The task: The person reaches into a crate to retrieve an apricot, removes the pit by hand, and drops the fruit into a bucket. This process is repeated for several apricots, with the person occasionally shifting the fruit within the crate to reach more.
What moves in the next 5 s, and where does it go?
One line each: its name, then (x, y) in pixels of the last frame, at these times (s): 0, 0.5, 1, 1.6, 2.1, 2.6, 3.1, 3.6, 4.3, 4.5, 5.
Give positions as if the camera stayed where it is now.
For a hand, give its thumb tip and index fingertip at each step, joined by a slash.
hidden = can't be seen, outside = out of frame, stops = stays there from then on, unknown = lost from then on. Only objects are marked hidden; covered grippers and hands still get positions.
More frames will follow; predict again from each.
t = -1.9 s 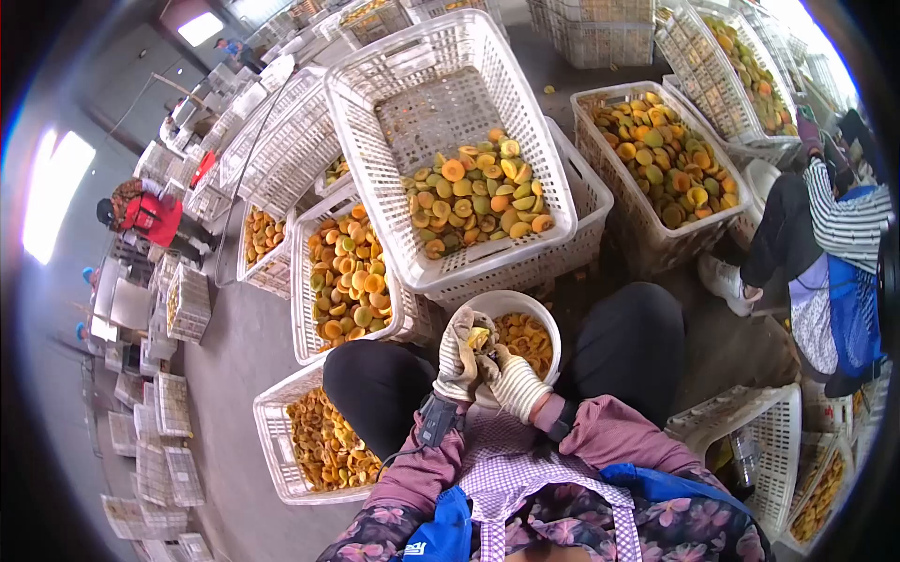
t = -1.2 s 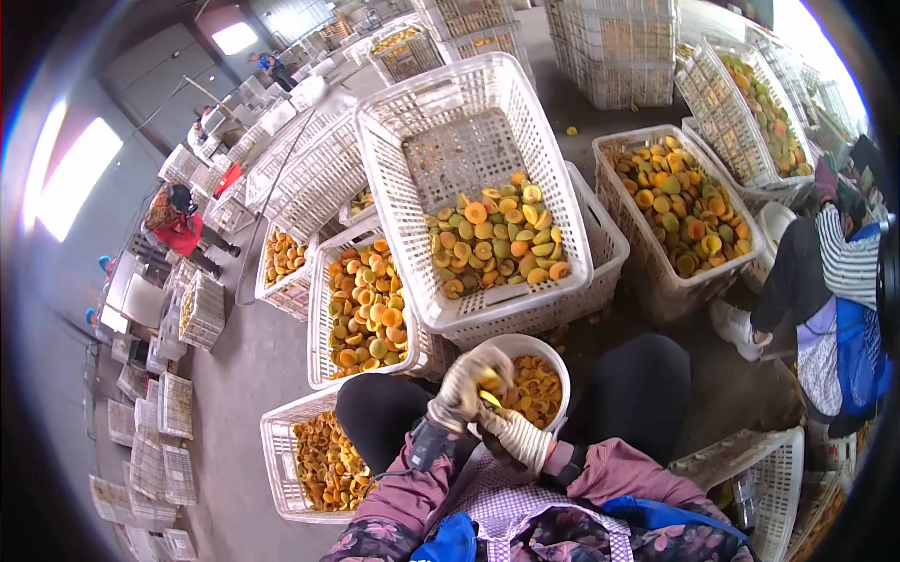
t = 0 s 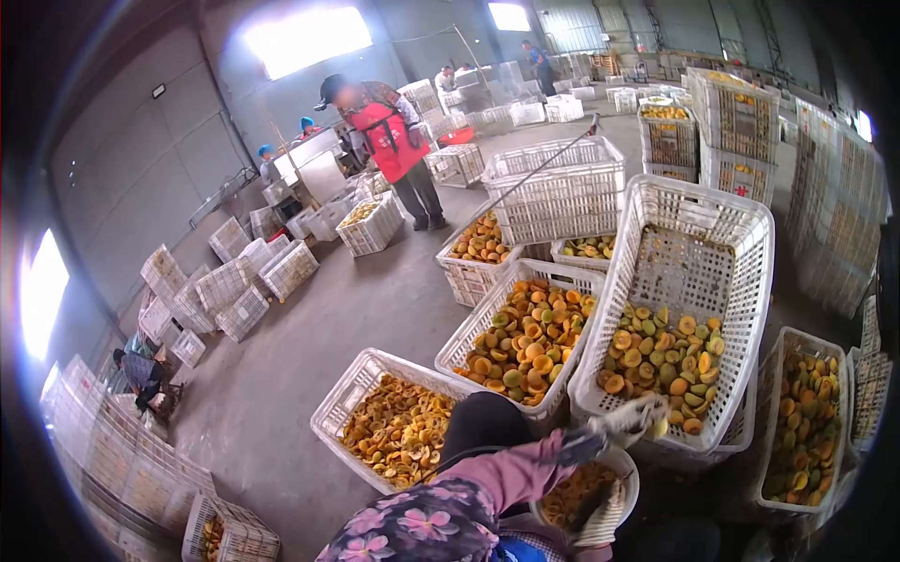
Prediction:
small metal pitting knife: hidden hidden hidden (587, 493) (581, 491) (584, 489) (596, 484) (612, 469) (590, 487) (580, 492) (607, 470)
yellow apricot half: (657, 426) (623, 444) (586, 461) (593, 479) (592, 480) (598, 480) (572, 351) hidden hidden hidden hidden
left hand: (656, 422)/(667, 416) (605, 459)/(618, 454) (587, 468)/(600, 464) (591, 462)/(599, 465) (596, 464)/(601, 471) (606, 456)/(606, 474) (564, 360)/(593, 354) (635, 399)/(636, 392) (606, 458)/(611, 469) (606, 463)/(604, 482) (644, 388)/(640, 380)
right hand: (615, 482)/(609, 475) (615, 480)/(615, 466) (585, 477)/(594, 461) (578, 493)/(592, 492) (569, 493)/(574, 495) (573, 492)/(579, 490) (590, 485)/(571, 491) (606, 471)/(594, 474) (582, 486)/(586, 484) (575, 491)/(563, 493) (606, 473)/(587, 483)

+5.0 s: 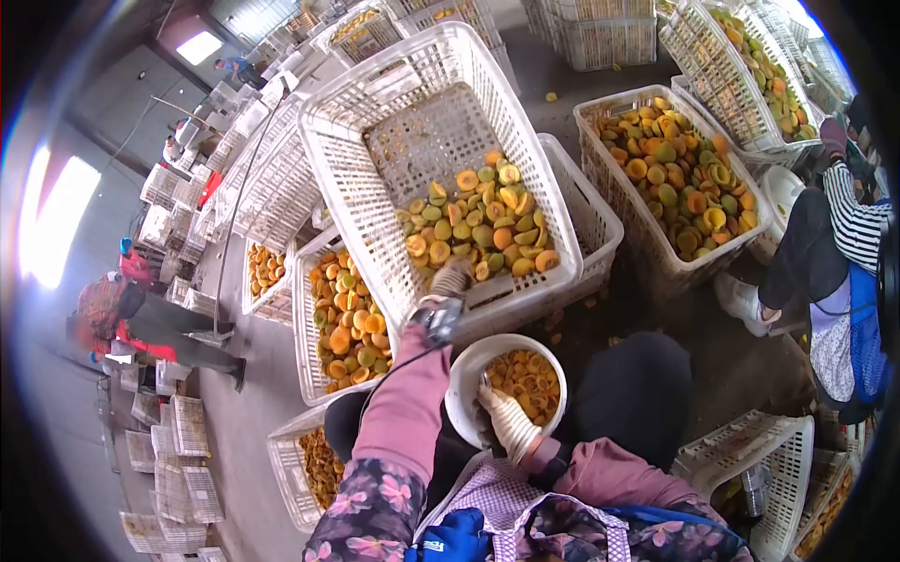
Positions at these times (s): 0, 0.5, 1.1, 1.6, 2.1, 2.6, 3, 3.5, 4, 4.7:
small metal pitting knife: (484, 381) (501, 358) (474, 423) (483, 380) (494, 366) (483, 391) (480, 409) (460, 418) (489, 379) (489, 392)
orange apricot half: hidden (490, 344) (474, 408) hidden hidden hidden hidden hidden hidden hidden
yellow apricot half: hidden hidden hidden hidden (467, 274) (469, 384) (472, 397) (375, 350) hidden hidden
left hand: (467, 270)/(461, 265) (484, 336)/(491, 326) (462, 378)/(480, 384) (430, 236)/(420, 232) (460, 275)/(460, 262) (450, 375)/(466, 369) (455, 385)/(471, 383) (394, 355)/(413, 347) (480, 258)/(472, 252) (455, 372)/(468, 365)
right hand: (485, 384)/(477, 407) (492, 374)/(493, 368) (468, 422)/(469, 436) (480, 389)/(476, 409) (486, 375)/(483, 375) (472, 407)/(480, 387) (470, 422)/(469, 408) (466, 425)/(468, 453) (480, 387)/(475, 404) (482, 406)/(491, 391)

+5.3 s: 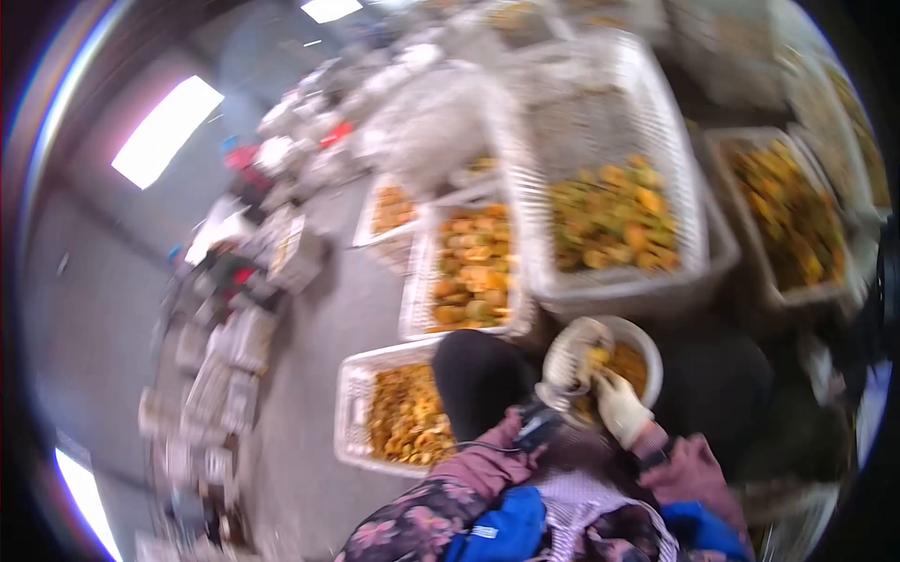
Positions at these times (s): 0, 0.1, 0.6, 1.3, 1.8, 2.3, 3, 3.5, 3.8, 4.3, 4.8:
small metal pitting knife: hidden hidden hidden hidden hidden hidden hidden (589, 361) (607, 344) (622, 331) hidden
yellow apricot half: (596, 357) hidden hidden hidden hidden hidden hidden (521, 278) hidden hidden hidden
yellow-green apricot half: hidden hidden hidden hidden hidden hidden hidden hidden hidden (615, 320) (597, 350)
left hand: (606, 349)/(607, 344) (600, 348)/(604, 345) (597, 346)/(606, 328) (596, 323)/(612, 313) (618, 325)/(626, 312) (625, 336)/(633, 328) (610, 361)/(603, 373) (502, 277)/(525, 270) (611, 255)/(606, 254) (608, 320)/(613, 308) (599, 347)/(601, 339)
right hand: (593, 378)/(582, 378) (591, 379)/(577, 382) (594, 386)/(578, 367) (606, 381)/(605, 335) (601, 375)/(590, 334) (607, 379)/(610, 336) (573, 380)/(560, 404) (584, 368)/(571, 384) (601, 348)/(592, 365) (615, 338)/(607, 335) (596, 369)/(587, 369)

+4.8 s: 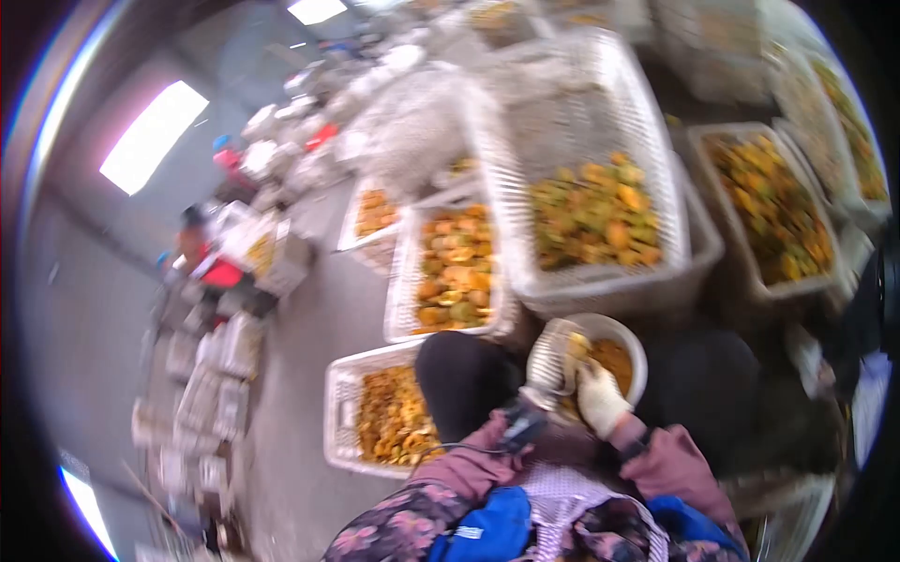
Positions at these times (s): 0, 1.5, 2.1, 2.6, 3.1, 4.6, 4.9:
small metal pitting knife: hidden (584, 341) (591, 347) (577, 356) (579, 364) (596, 340) (597, 337)
green apricot half: hidden hidden (595, 324) (573, 339) (576, 350) hidden hidden
left hand: (580, 343)/(582, 335) (591, 249)/(584, 240) (589, 292)/(600, 308) (559, 317)/(575, 327) (564, 332)/(578, 336) (597, 268)/(591, 256) (593, 302)/(604, 302)
right hand: (578, 365)/(569, 365) (579, 349)/(571, 363) (583, 351)/(582, 346) (575, 364)/(579, 360) (571, 370)/(572, 358) (590, 345)/(580, 361) (587, 342)/(589, 336)

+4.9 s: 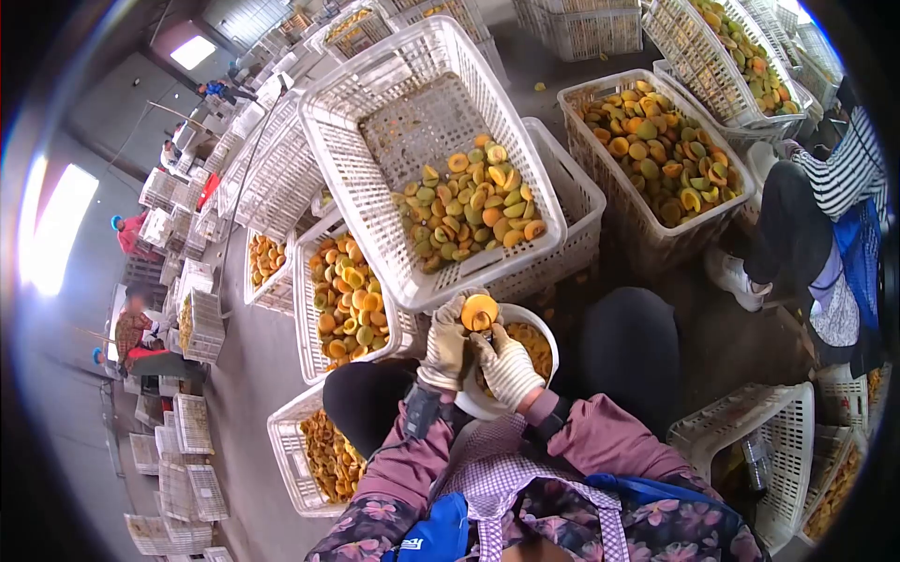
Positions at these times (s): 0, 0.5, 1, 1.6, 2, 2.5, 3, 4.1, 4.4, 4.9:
small metal pitting knife: (487, 332) (464, 372) (476, 344) (475, 354) (475, 361) (477, 376) (478, 360) (469, 378) (477, 371) (473, 378)
large orange apricot half: (478, 312) (465, 351) hidden hidden hidden hidden hidden hidden hidden hidden
yellow-green apricot half: hidden hidden hidden hidden (465, 342) (464, 364) (464, 356) (458, 376) (468, 363) (462, 374)
left hand: (466, 301)/(480, 297) (442, 318)/(466, 329) (443, 230)/(432, 220) (473, 284)/(476, 266) (457, 343)/(458, 325) (444, 335)/(466, 346) (439, 342)/(459, 343) (435, 347)/(457, 359) (444, 341)/(461, 345) (436, 346)/(455, 360)
right hand: (476, 341)/(479, 332) (462, 371)/(463, 396) (470, 354)/(467, 364) (492, 328)/(486, 326) (470, 364)/(473, 344) (468, 377)/(468, 368) (465, 376)/(463, 363) (462, 386)/(460, 392) (472, 384)/(470, 362) (465, 390)/(476, 378)

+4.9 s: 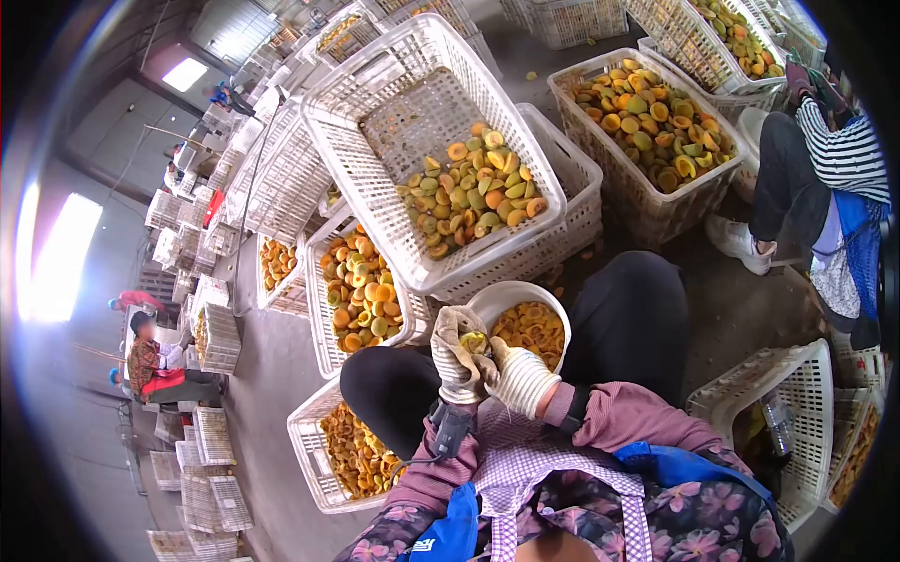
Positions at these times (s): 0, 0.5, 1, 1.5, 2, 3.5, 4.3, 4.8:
small metal pitting knife: (487, 348) (481, 352) (451, 356) (486, 311) (496, 309) (503, 295) (487, 335) (475, 343)
yellow-green apricot half: (474, 341) (475, 344) (396, 310) hidden hidden hidden hidden hidden
left hand: (447, 315)/(467, 328) (452, 323)/(464, 322) (373, 313)/(391, 299) (465, 229)/(456, 218) (461, 279)/(479, 274) (471, 241)/(474, 239) (468, 297)/(487, 310) (469, 309)/(485, 320)
right hand: (479, 360)/(489, 350) (472, 365)/(467, 381) (462, 357)/(471, 387) (486, 318)/(485, 335) (490, 316)/(497, 306) (497, 307)/(495, 308) (480, 341)/(474, 351) (476, 339)/(480, 368)

